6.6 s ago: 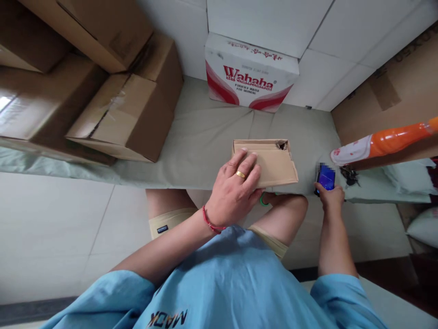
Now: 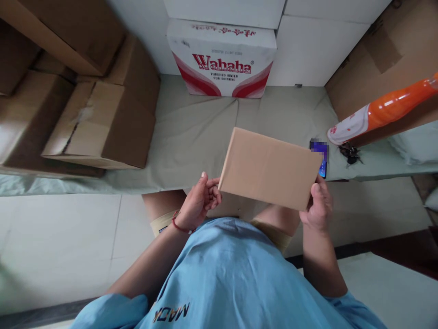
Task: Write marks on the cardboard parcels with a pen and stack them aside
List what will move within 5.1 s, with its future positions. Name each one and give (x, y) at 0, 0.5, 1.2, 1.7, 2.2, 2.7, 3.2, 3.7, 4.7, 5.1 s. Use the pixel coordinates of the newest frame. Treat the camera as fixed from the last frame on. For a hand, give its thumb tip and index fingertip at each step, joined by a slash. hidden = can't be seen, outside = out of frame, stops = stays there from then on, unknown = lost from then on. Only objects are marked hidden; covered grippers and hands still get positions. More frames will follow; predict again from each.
taped cardboard parcel with torn corner: (270, 170) (270, 173) (258, 161) (263, 164) (229, 165) (219, 144) (218, 141) (219, 141) (217, 145) (217, 144)
pen with black grip: (276, 148) (276, 148) (276, 148) (276, 148) (276, 148) (276, 148) (279, 147) (303, 103) (262, 105) (259, 105)
left hand: (210, 171)/(223, 190) (219, 180)/(224, 180) (203, 186)/(205, 170) (212, 177)/(220, 173) unknown
right hand: (315, 185)/(308, 172) (310, 186)/(305, 174) (302, 180)/(298, 169) (306, 181)/(304, 166) (231, 188)/(227, 165) (285, 149)/(281, 145) (284, 150)/(284, 148) (265, 108)/(277, 111) (235, 100)/(232, 106) (235, 103)/(232, 110)

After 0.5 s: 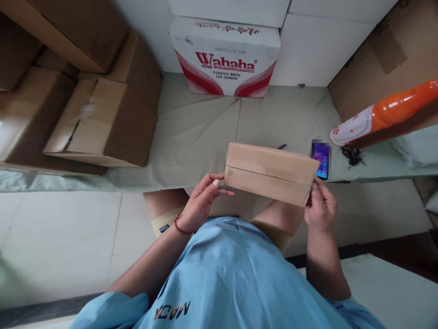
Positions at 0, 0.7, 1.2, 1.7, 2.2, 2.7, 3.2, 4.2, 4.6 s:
taped cardboard parcel with torn corner: (271, 174) (259, 161) (265, 165) (230, 165) (221, 143) (219, 141) (221, 141) (218, 144) (218, 144)
pen with black grip: (281, 146) (281, 146) (281, 146) (281, 146) (281, 146) (280, 147) (307, 103) (265, 104) (262, 104)
left hand: (221, 180)/(225, 180) (204, 185)/(206, 169) (213, 177)/(221, 172) unknown
right hand: (311, 186)/(307, 174) (304, 181)/(300, 169) (308, 182)/(306, 167) (232, 188)/(229, 165) (287, 149)/(282, 145) (285, 150)/(285, 148) (268, 107)/(280, 111) (237, 99)/(234, 105) (237, 102)/(234, 109)

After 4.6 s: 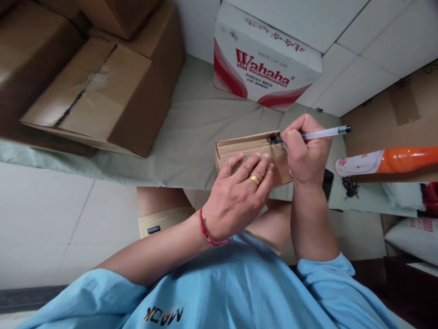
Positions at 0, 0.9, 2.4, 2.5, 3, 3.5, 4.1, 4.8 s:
pen with black grip: (311, 135) (312, 128) (310, 129) (310, 128) (317, 132) (311, 134) (303, 137) (299, 167)
right hand: (285, 126)/(277, 130) (291, 119)/(281, 130) (290, 120)/(281, 127) (289, 119)/(282, 127) (299, 118)/(291, 132) (301, 116)/(293, 136) (293, 121)/(284, 137) unknown

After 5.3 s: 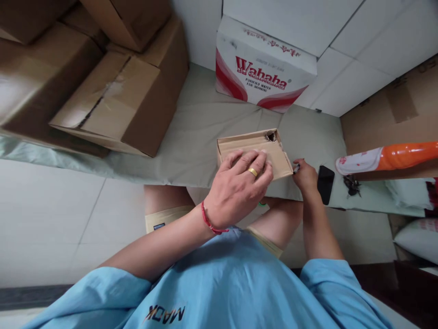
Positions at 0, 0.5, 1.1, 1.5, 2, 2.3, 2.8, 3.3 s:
black smartphone: (325, 184) (324, 183) (320, 187) (316, 191) (316, 177) (305, 180) (294, 171) (321, 186)
left hand: (266, 178)/(270, 166) (267, 180)/(274, 167) (266, 181)/(273, 167) (265, 181)/(275, 167) (264, 184)/(265, 171) (257, 181)/(261, 177) stops
right hand: (295, 169)/(293, 162) (315, 185)/(337, 189) unknown

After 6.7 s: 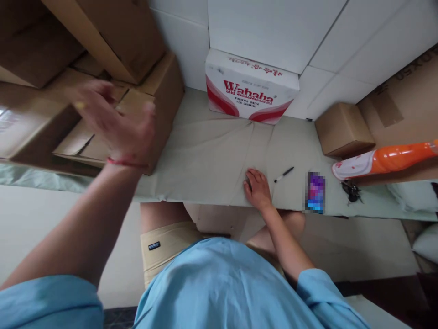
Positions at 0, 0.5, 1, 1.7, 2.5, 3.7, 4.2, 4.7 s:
flat printed cardboard box with round hole: (113, 37) (127, 48) (144, 61) (248, 206) (236, 202) (262, 202) (267, 207) (265, 221)
right hand: (245, 182)/(243, 173) (247, 182)/(243, 174) (249, 181)/(246, 177) (280, 208)/(271, 199) (261, 263)/(259, 218) (289, 212)/(284, 201) (283, 230)/(288, 210) (306, 207)/(291, 205)

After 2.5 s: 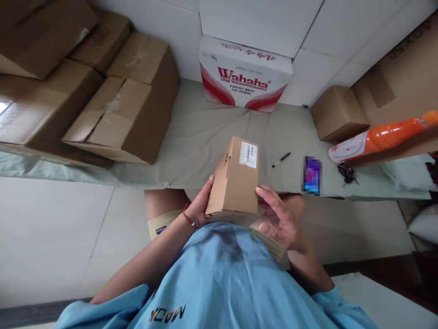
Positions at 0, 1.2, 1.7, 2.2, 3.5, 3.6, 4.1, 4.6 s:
flat printed cardboard box with round hole: (234, 178) (260, 183) (264, 184) (262, 197) (233, 176) stops
pen with black grip: (281, 160) (281, 160) (281, 160) (281, 160) (281, 159) (274, 162) (250, 141) (272, 163)
left hand: (216, 176)/(233, 185) (220, 187)/(216, 170) (236, 213)/(236, 184) (227, 197)/(233, 180) (246, 193)/(249, 179) (249, 198)/(250, 178) (245, 200)/(250, 178) (243, 201)/(250, 178)
right hand: (259, 228)/(256, 191) (285, 191)/(281, 182) (280, 207)/(285, 190) (301, 186)/(288, 186) (281, 164)/(277, 160) (280, 164)/(278, 162) (262, 140)/(261, 139) (276, 143)/(269, 149)

